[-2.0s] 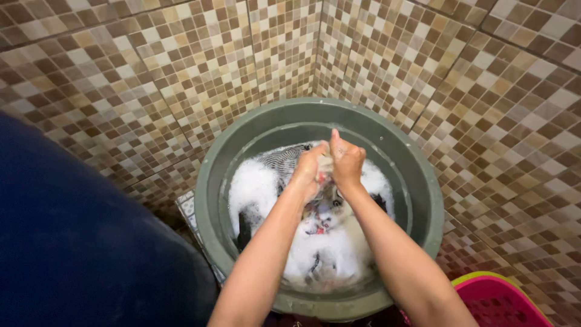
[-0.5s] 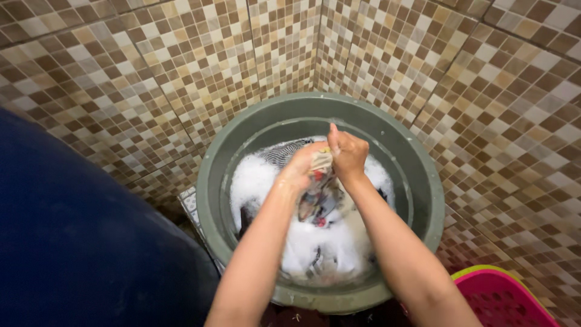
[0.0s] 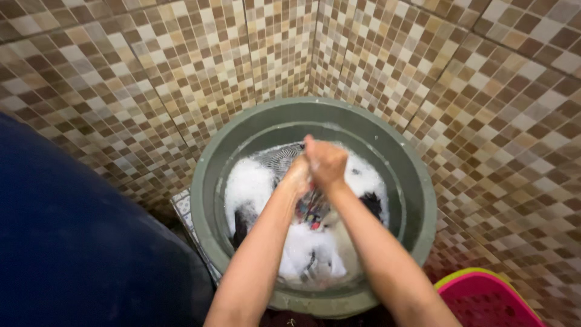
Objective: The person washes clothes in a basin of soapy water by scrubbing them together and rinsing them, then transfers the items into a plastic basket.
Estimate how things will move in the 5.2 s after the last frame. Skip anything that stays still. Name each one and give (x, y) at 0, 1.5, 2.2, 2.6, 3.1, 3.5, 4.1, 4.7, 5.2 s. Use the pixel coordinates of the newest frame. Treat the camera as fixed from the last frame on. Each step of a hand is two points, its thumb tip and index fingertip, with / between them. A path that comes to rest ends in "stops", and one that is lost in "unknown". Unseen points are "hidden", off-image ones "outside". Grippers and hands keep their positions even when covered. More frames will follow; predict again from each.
colorful patterned cloth: (313, 198) (315, 172) (310, 193) (322, 169) (342, 157) (301, 165) (311, 154) (297, 161) (307, 215)
left hand: (316, 150)/(321, 153) (301, 134)/(297, 124) (308, 175)/(309, 182) (319, 157)/(324, 154) (323, 161)/(325, 145) (281, 133)/(281, 117) (303, 151)/(311, 147) (289, 144)/(298, 147) (292, 226)/(291, 218)
right hand: (306, 145)/(310, 153) (358, 123)/(339, 136) (316, 166)/(311, 156) (335, 118)/(330, 112) (367, 124)/(374, 122) (319, 134)/(291, 145) (309, 140)/(314, 142) (306, 138)/(306, 144) (312, 220)/(307, 216)

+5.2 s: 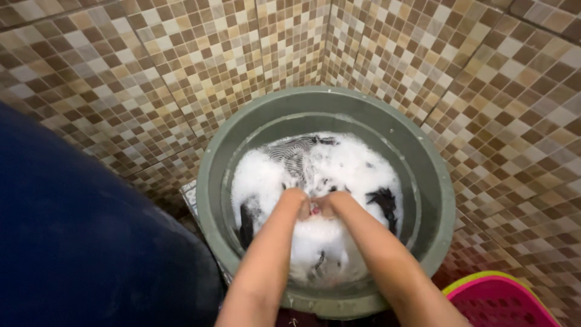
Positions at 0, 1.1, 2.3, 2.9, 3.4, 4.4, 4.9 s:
colorful patterned cloth: (315, 209) (306, 135) (327, 161) (315, 208) (332, 144) (312, 181) (329, 152)
left hand: (300, 219)/(299, 211) (297, 120)/(285, 101) (323, 139)/(331, 145) (313, 218)/(304, 210) (323, 151)/(318, 150) (312, 177)/(300, 166) (318, 156)/(315, 142)
right hand: (321, 214)/(315, 210) (320, 137)/(304, 145) (328, 131)/(330, 127) (328, 221)/(331, 219) (363, 123)/(358, 120) (326, 204)/(323, 196) (345, 147)/(326, 136)

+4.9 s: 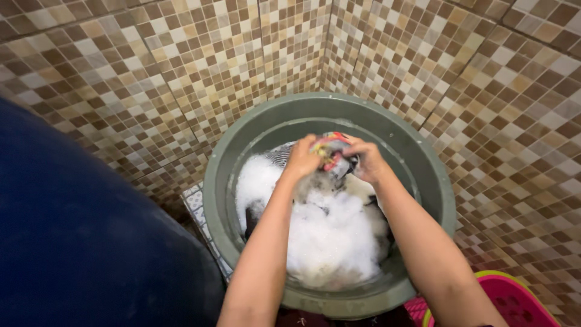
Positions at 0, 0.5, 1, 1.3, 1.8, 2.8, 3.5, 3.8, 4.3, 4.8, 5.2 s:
colorful patterned cloth: (332, 154) (314, 164) (314, 180) (314, 158) (299, 148) (318, 176) (313, 163) (396, 190) (462, 281) outside hidden
left hand: (322, 159)/(318, 145) (302, 122)/(298, 122) (331, 155)/(323, 154) (317, 135)/(311, 142) (274, 114)/(275, 135) (320, 139)/(312, 152) (301, 131)/(301, 145) (377, 163)/(379, 170) (458, 251)/(447, 256) (446, 228)/(444, 230) (328, 176)/(330, 176)
right hand: (349, 150)/(330, 139) (334, 139)/(299, 165) (303, 175)/(300, 159) (302, 164)/(307, 158) (313, 167)/(304, 150) (295, 167)/(297, 164) (311, 171)/(312, 152) (381, 202)/(388, 180) (443, 281)/(455, 261) (445, 247)/(443, 239) (377, 213)/(373, 203)

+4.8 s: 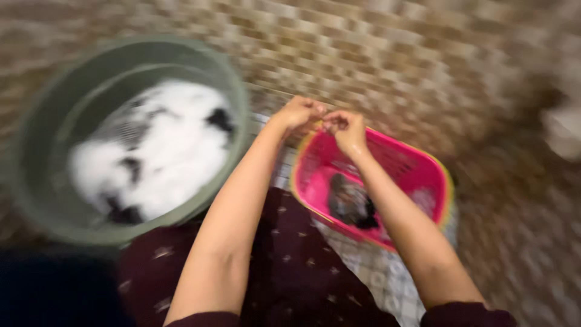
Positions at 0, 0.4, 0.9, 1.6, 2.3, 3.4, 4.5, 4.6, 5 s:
black garment: (124, 204) (124, 204) (124, 204) (138, 180) (87, 180) (118, 123) (7, 175) (12, 182) (63, 165)
left hand: (321, 110)/(323, 112) (198, 109)/(202, 108) (155, 142)/(157, 129) (142, 133)/(130, 125) (43, 92)/(32, 88) (66, 67)/(37, 63) outside outside (43, 110)/(31, 81)
right hand: (329, 127)/(324, 121) (259, 125)/(252, 117) (187, 150)/(190, 152) (230, 151)/(213, 133) (206, 84)/(214, 71) (229, 86)/(225, 91) (178, 115)/(166, 104) (186, 87)/(173, 72) (218, 63)/(202, 51)

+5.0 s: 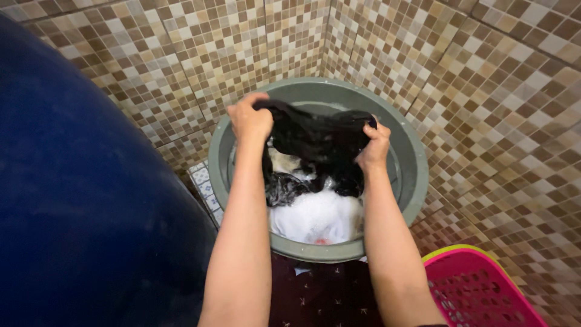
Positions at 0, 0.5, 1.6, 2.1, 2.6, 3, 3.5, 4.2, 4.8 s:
black garment: (315, 145) (316, 161) (307, 151) (296, 156) (312, 154) (318, 155) (303, 144) (309, 145) (306, 155)
left hand: (259, 113)/(263, 97) (298, 135)/(295, 121) (285, 110)/(289, 111) (294, 108)/(294, 106) (294, 123)/(287, 113) (293, 130)/(295, 127) (282, 83)/(281, 89) (265, 101)/(265, 105) (292, 119)/(270, 103)
right hand: (366, 131)/(360, 119) (339, 128)/(337, 124) (347, 130)/(347, 121) (309, 137)/(312, 127) (347, 117)/(344, 119) (362, 115)/(360, 117) (336, 136)/(338, 133) (371, 127)/(379, 102) (354, 123)/(352, 119)

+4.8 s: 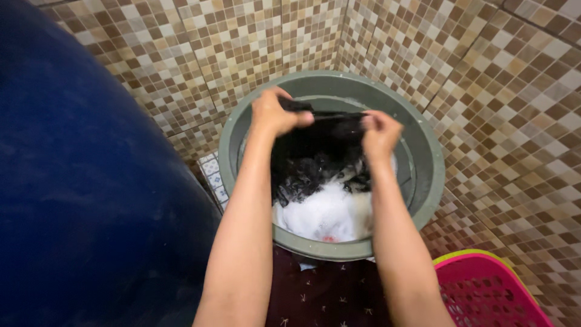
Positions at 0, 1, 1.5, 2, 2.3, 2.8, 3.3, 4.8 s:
black garment: (318, 150) (321, 151) (320, 164) (323, 162) (324, 159) (322, 150) (315, 145) (290, 150)
left hand: (305, 112)/(283, 94) (286, 127)/(277, 113) (341, 139)/(335, 134) (315, 141)/(314, 133) (323, 134)/(320, 124) (325, 109)/(325, 116) (316, 92)/(311, 93) (281, 51)/(291, 65)
right hand: (368, 118)/(367, 114) (406, 126)/(406, 123) (405, 112)/(372, 114) (433, 113)/(414, 114) (416, 115)/(413, 106) (347, 133)/(364, 97) (333, 124)/(334, 112) (311, 152)/(306, 143)

